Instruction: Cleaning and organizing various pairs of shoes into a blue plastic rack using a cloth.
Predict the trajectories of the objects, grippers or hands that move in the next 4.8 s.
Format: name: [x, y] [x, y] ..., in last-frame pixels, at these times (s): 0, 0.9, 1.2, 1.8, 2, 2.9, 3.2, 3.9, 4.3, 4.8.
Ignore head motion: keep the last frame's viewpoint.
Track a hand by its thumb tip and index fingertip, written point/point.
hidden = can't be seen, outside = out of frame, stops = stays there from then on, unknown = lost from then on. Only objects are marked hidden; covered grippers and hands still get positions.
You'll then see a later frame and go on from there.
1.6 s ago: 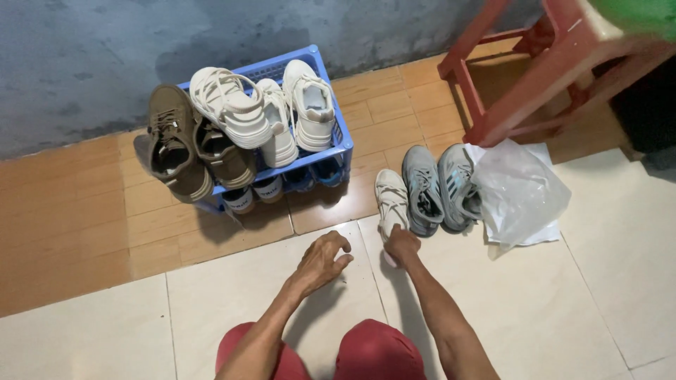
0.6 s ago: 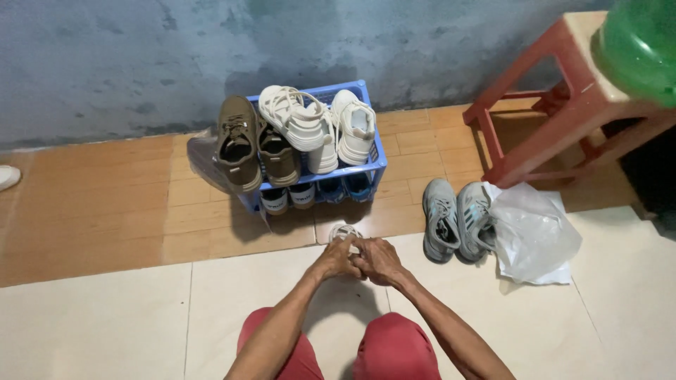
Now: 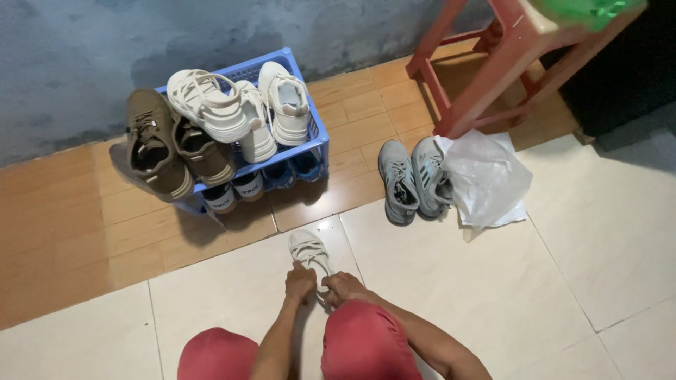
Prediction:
white strappy sandal: [311, 260] [328, 228] [315, 223] [324, 239] [320, 234] [286, 70] [274, 34] [259, 75] [265, 85] [264, 82]
pink cloth: hidden [356, 206] [323, 214] [314, 233] [345, 262] [318, 168] [299, 135] [296, 138] [297, 136] [270, 193]
left hand: [314, 269]/[303, 266] [317, 263]/[319, 257] [314, 265]/[313, 257] [315, 273]/[317, 265] [314, 270]/[319, 264] [283, 106]/[290, 105] [271, 81]/[265, 73] [243, 132]/[242, 106] [249, 129]/[246, 113] [253, 172]/[270, 170]
right hand: [330, 300]/[323, 286] [354, 215]/[356, 203] [329, 237]/[317, 224] [324, 254]/[315, 247] [354, 278]/[345, 269] [304, 142]/[315, 83] [286, 112]/[290, 74] [282, 120]/[274, 94] [283, 118]/[278, 84] [269, 190]/[261, 176]

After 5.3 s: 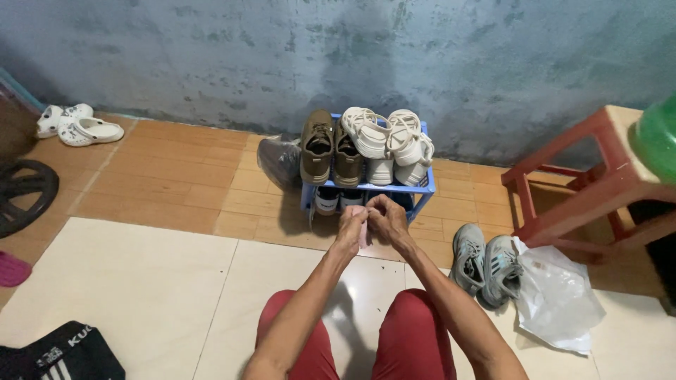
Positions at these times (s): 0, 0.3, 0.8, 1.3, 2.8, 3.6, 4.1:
white strappy sandal: [365, 132] [365, 132] [365, 132] [348, 136] [357, 140] stops
pink cloth: [361, 225] [353, 229] [322, 224] hidden [313, 204] [360, 215] [278, 180]
left hand: [366, 209]/[366, 209] [356, 210]/[352, 213] [319, 215]/[316, 212] [323, 275]/[337, 263] [308, 200]/[290, 180] [347, 193]/[353, 193] [396, 216]/[410, 213]
right hand: [369, 210]/[371, 210] [362, 213]/[356, 208] [361, 180]/[362, 172] [351, 149]/[365, 131] [419, 195]/[421, 206] [337, 161]/[334, 152] [305, 196]/[306, 195]

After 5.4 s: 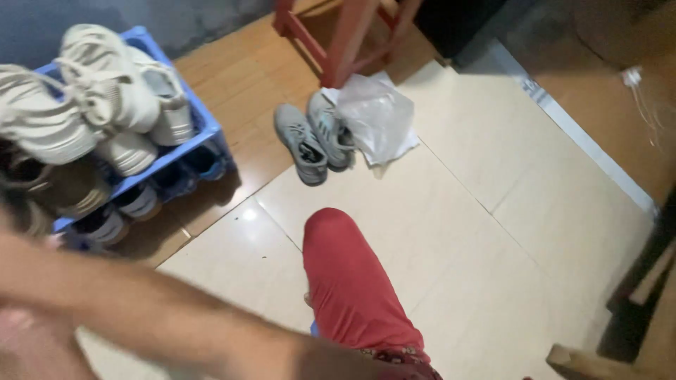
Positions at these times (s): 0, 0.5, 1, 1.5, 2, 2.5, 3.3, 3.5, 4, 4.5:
white strappy sandal: [110, 80] [110, 80] [110, 80] [94, 99] [125, 91] [27, 48] [226, 292] [245, 241] [254, 290] [254, 290]
white strappy sandal: [40, 114] [40, 114] [40, 114] [40, 114] [63, 121] outside [211, 292] [242, 252] [264, 300] [264, 300]
pink cloth: hidden hidden [104, 226] [132, 235] [148, 220] [151, 227] [114, 238] [114, 241] [120, 245] [130, 238]
left hand: [18, 243]/[38, 208] outside [63, 220]/[71, 217] [114, 225]/[114, 236] [130, 210]/[121, 224] [128, 224]/[119, 229] [89, 231]/[82, 231] [89, 233]/[83, 231] [97, 236]/[88, 235] [107, 232]/[100, 234]
right hand: [76, 182]/[90, 183] [52, 221]/[75, 217] [90, 237]/[64, 216] [82, 116]/[82, 71] [112, 89]/[122, 76] [110, 12]/[119, 5] [261, 209]/[258, 201] [288, 192]/[286, 187] [295, 171]/[296, 166] [168, 148]/[140, 100]

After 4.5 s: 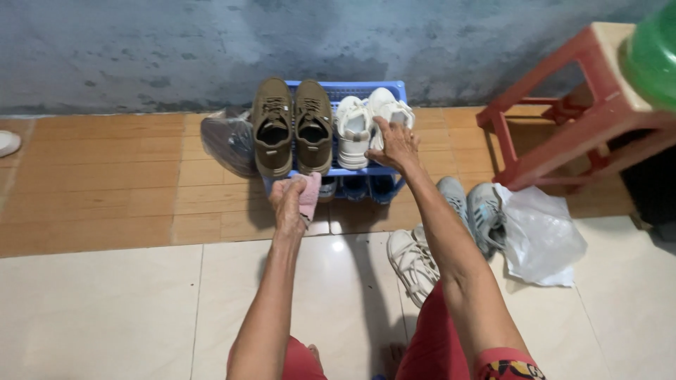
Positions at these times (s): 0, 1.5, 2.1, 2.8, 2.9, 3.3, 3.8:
pink cloth: [308, 194] [287, 189] [292, 191] [284, 195] [286, 195] [277, 195] [167, 238]
white sneaker: [353, 132] [367, 257] [376, 265] stops
white sneaker: [389, 119] [391, 226] [421, 238] stops
pair of brown shoes: [293, 128] [293, 128] [293, 128] [302, 118] [304, 118] [297, 110] [290, 197]
left hand: [302, 182]/[295, 180] [281, 177]/[272, 176] [287, 183]/[276, 180] [277, 182]/[268, 183] [278, 183]/[270, 185] [268, 183]/[260, 184] [151, 233]/[139, 240]
right hand: [367, 153]/[375, 115] [409, 253]/[398, 223] [406, 274]/[406, 267] [303, 153]/[296, 134] [302, 149]/[300, 137] [304, 106]/[304, 88] [295, 193]/[278, 170]

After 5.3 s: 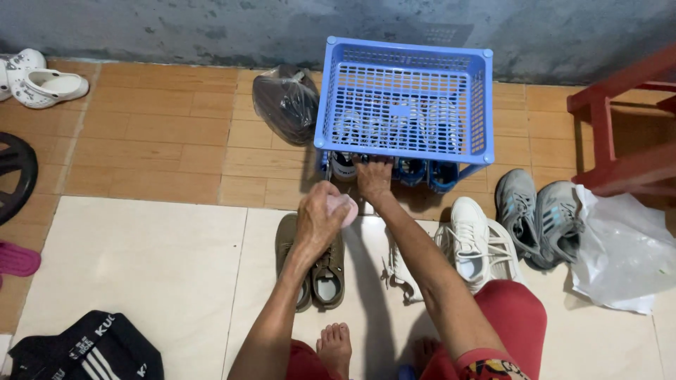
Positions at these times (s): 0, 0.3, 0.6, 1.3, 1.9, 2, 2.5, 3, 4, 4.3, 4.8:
pink cloth: [342, 208] [346, 203] [344, 199] [340, 197] [344, 202] [344, 201] [354, 203] [354, 203] [368, 209] [368, 204] [366, 211]
white sneaker: [405, 270] [405, 270] [405, 270] [405, 270] [405, 270] [405, 270] [416, 257] [414, 245] [419, 268] stops
pair of black-and-white sneakers: [356, 164] [352, 158] [352, 160] [377, 221] [372, 250] [374, 252] [388, 252] stops
pair of white sneakers with blue laces: [427, 173] [427, 173] [427, 173] [427, 173] [427, 173] [427, 173] [427, 173] [427, 173] [423, 168] [427, 179] [480, 251]
left hand: [344, 203]/[336, 197] [349, 198]/[340, 191] [349, 195]/[340, 189] [343, 196]/[335, 186] [346, 199]/[339, 190] [345, 202]/[339, 192] [357, 205]/[352, 195] [360, 207]/[354, 195] [376, 210]/[367, 202] [373, 208]/[367, 195] [368, 212]/[363, 203]
right hand: [352, 183]/[353, 156] [356, 164]/[349, 148] [356, 153]/[348, 136] [388, 243]/[377, 237] [369, 280]/[360, 272] [375, 285]/[361, 276] [410, 277]/[415, 262] [413, 272]/[425, 264] [422, 174]/[413, 163] [422, 194]/[421, 180] [477, 249]/[470, 226]

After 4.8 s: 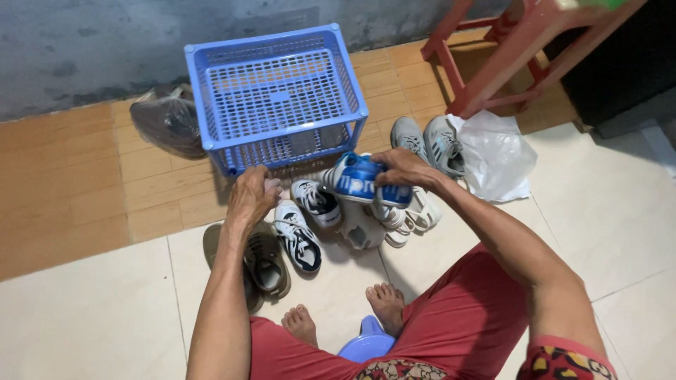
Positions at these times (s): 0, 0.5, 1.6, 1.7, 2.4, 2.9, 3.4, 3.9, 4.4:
pink cloth: [272, 187] [247, 198] [256, 201] [264, 199] [308, 164] [305, 199] [327, 165] [354, 168] [341, 161]
pair of white sneakers with blue laces: [367, 180] [328, 195] [321, 216] stops
left hand: [275, 187]/[268, 181] [252, 203]/[242, 197] [259, 207]/[251, 195] [269, 203]/[260, 194] [302, 170]/[301, 164] [281, 146]/[299, 145] [315, 159]/[324, 159] [310, 202]/[302, 195] [301, 236]/[293, 231]
right hand: [375, 185]/[367, 170] [349, 211]/[339, 198] [344, 218]/[335, 211] [323, 221]/[321, 204] [304, 166]/[304, 150] [304, 200]/[299, 186] [327, 165]/[327, 149] [354, 167]/[350, 146] [344, 167]/[339, 146]

